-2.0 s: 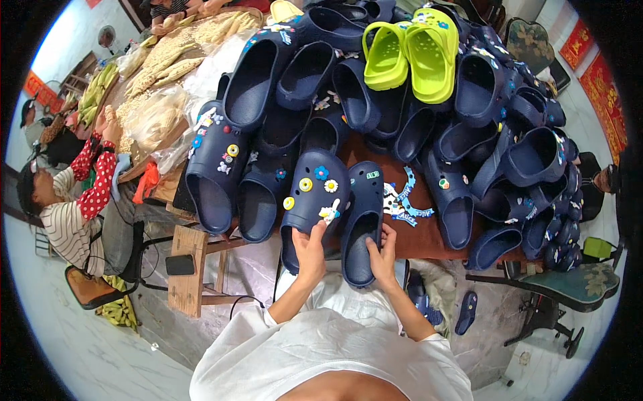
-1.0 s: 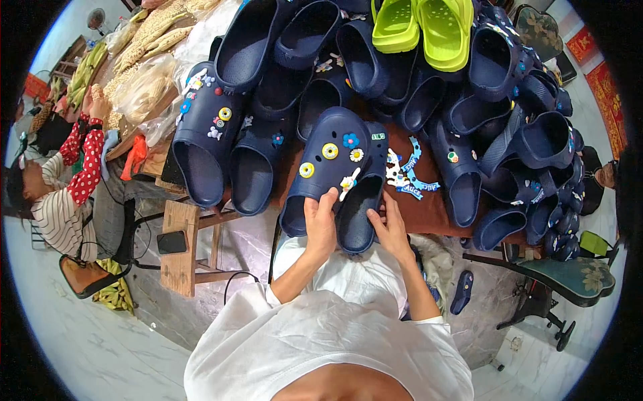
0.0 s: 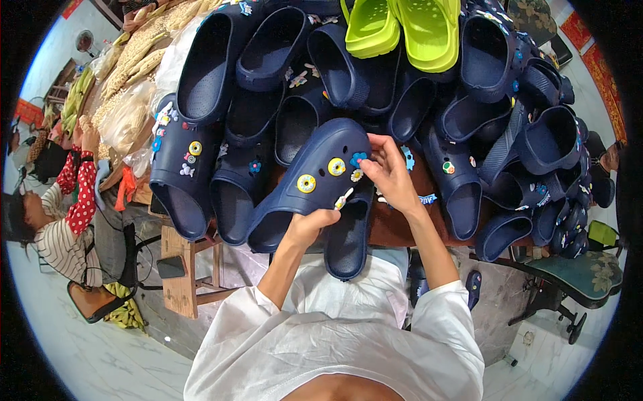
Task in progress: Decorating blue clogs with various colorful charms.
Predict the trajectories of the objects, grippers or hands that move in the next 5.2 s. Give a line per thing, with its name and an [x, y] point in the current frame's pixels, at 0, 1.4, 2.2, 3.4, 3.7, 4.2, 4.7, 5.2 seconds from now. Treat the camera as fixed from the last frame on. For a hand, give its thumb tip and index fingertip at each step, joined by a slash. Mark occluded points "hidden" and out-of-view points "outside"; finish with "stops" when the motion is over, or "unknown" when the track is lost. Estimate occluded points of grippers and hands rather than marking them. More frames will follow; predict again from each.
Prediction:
navy clog with flower charms: [311, 183] [316, 187] [317, 188] [323, 138] [333, 91] [320, 56] [333, 84] [333, 84]
left hand: [334, 210]/[335, 184] [345, 217]/[347, 189] [352, 200]/[349, 186] [321, 142]/[338, 130] [312, 129]/[332, 104] [317, 143]/[304, 114] [324, 146]/[315, 119] [366, 243]/[362, 224]
right hand: [361, 164]/[364, 138] [365, 164]/[365, 138] [356, 186]/[363, 168] [340, 216]/[359, 173] [342, 170]/[357, 141] [329, 74]/[351, 56] [368, 121]/[375, 104] [382, 184]/[387, 166]

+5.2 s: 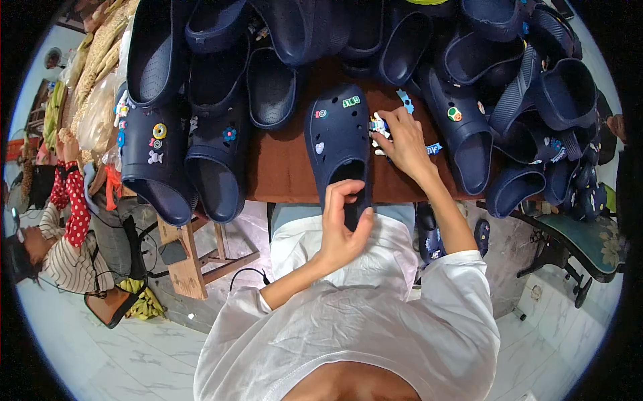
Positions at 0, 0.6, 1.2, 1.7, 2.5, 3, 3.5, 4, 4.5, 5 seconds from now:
navy clog with heart charm: [339, 152] [340, 162] [340, 169] [339, 172] [336, 177] [330, 177] stops
white cartoon character charm: [378, 125] [385, 125] [367, 149] [369, 157] [357, 163] [348, 163] [349, 165] [349, 165] [354, 167] [357, 170]
blue Alice banner charm: [405, 99] [405, 99] [405, 99] [405, 99] [405, 99] [405, 99] [405, 99] [405, 99] [405, 99] [402, 121]
green GOLF charm: [351, 101] [354, 104] [369, 123] [371, 127] [358, 132] [349, 133] [350, 135] [350, 135] [356, 136] [360, 140]
small pink number charm: [320, 113] [323, 114] [335, 124] [337, 127] [323, 135] [315, 137] [316, 138] [316, 138] [322, 138] [325, 139]
blue Alice banner charm: hidden hidden hidden hidden hidden [407, 158] [394, 160] [392, 167] stops
blue Alice banner charm: [432, 149] [432, 149] [432, 149] [432, 149] [432, 149] [414, 147] [430, 147] [398, 150] stops
left hand: [365, 206]/[358, 185] [349, 144]/[361, 142] [359, 173]/[361, 167] [363, 175]/[366, 171] [340, 182]/[348, 175] [330, 182]/[339, 176] [329, 186]/[334, 173] [328, 186]/[333, 174] [336, 188]/[340, 178] [339, 187]/[341, 178]
right hand: [378, 136]/[382, 115] [392, 123]/[390, 114] [375, 154]/[370, 144] [381, 163]/[373, 151] [397, 162]/[397, 147] [427, 153]/[422, 143] [404, 156]/[399, 135] [421, 166]/[417, 147] [413, 126]/[414, 107] [409, 130]/[407, 120]

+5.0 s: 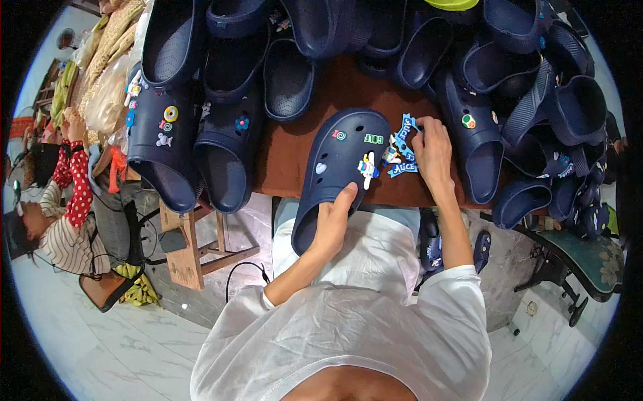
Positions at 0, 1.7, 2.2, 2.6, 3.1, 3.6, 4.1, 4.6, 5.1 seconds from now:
blue Alice banner charm: [416, 124] [370, 135] [370, 135] [359, 135] [404, 125] [406, 130] stops
green GOLF charm: [374, 139] [385, 148] [386, 147] [383, 144] [379, 142] [379, 142] [379, 141] [378, 141] hidden
small pink number charm: [339, 135] [352, 133] [353, 132] [345, 130] [346, 132] [346, 131] [359, 125] hidden hidden
left hand: [349, 185]/[350, 177] [358, 189]/[358, 187] [359, 193]/[358, 180] [350, 183]/[349, 170] [341, 176]/[353, 169] [344, 184]/[352, 176] [336, 185]/[345, 164] [340, 186]/[351, 161] [340, 189]/[351, 167]
right hand: [422, 134]/[421, 124] [380, 136]/[382, 122] [377, 133]/[377, 112] [375, 135]/[373, 123] [403, 124]/[406, 118] [347, 140]/[348, 123] [361, 125]/[367, 118] [384, 147]/[385, 133] [385, 145]/[392, 143]

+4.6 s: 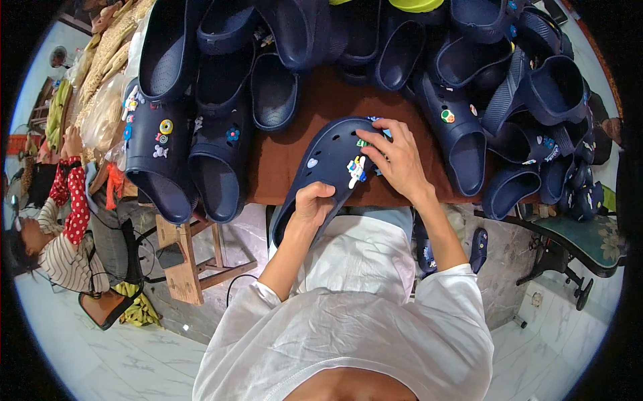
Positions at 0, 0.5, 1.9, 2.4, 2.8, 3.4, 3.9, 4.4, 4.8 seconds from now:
white cartoon character charm: [357, 170] [359, 173] [347, 173] [350, 173] [355, 176] [362, 181] [365, 184] [363, 183] [358, 179]
blue Alice banner charm: [378, 121] [378, 121] [376, 123] [369, 127] [344, 137] [358, 135] [363, 138] [360, 132] [356, 136]
green GOLF charm: [363, 143] hidden hidden [395, 142] stops
left hand: [329, 189]/[339, 164] [329, 192]/[339, 171] [318, 181]/[325, 169] [327, 182]/[334, 176] [333, 188]/[339, 186] [345, 195]/[345, 193] [348, 201]/[348, 192] [344, 197]/[345, 191] [337, 190]/[340, 185]
right hand: [369, 148]/[368, 135] [369, 146]/[376, 144] [388, 129]/[390, 122] [380, 137]/[385, 130] [360, 150]/[361, 145] [369, 140]/[362, 125] [368, 144]/[365, 130] [365, 143]/[361, 128] [362, 131]/[371, 127]

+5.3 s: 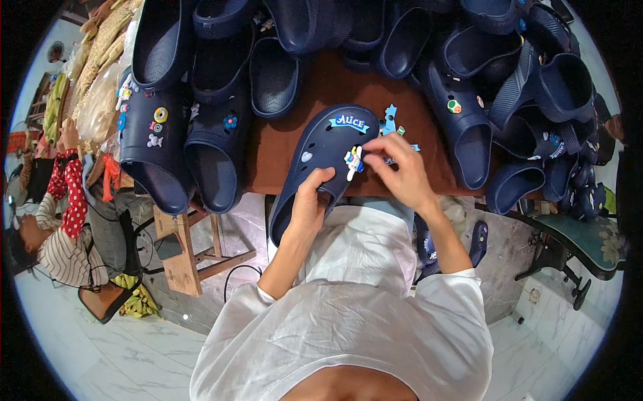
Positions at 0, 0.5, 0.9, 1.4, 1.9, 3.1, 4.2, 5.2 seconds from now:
white cartoon character charm: [354, 161] [356, 164] [357, 165] [360, 165] [346, 157] [357, 166] [370, 182] hidden
green GOLF charm: [400, 131] [400, 131] [402, 133] [404, 135] [406, 137] [408, 130] [341, 153] [340, 158]
left hand: [330, 169]/[337, 164] [333, 172]/[338, 167] [331, 169]/[336, 163] [324, 162]/[332, 158] [314, 161]/[319, 155] [321, 167]/[321, 160] [352, 179]/[346, 159] [352, 184]/[350, 165]
right hand: [371, 157]/[373, 151] [361, 171]/[358, 158] [377, 149]/[376, 137] [382, 128]/[380, 113] [413, 141]/[418, 137] [411, 133]/[412, 128] [351, 151]/[351, 146] [350, 156]/[356, 151]

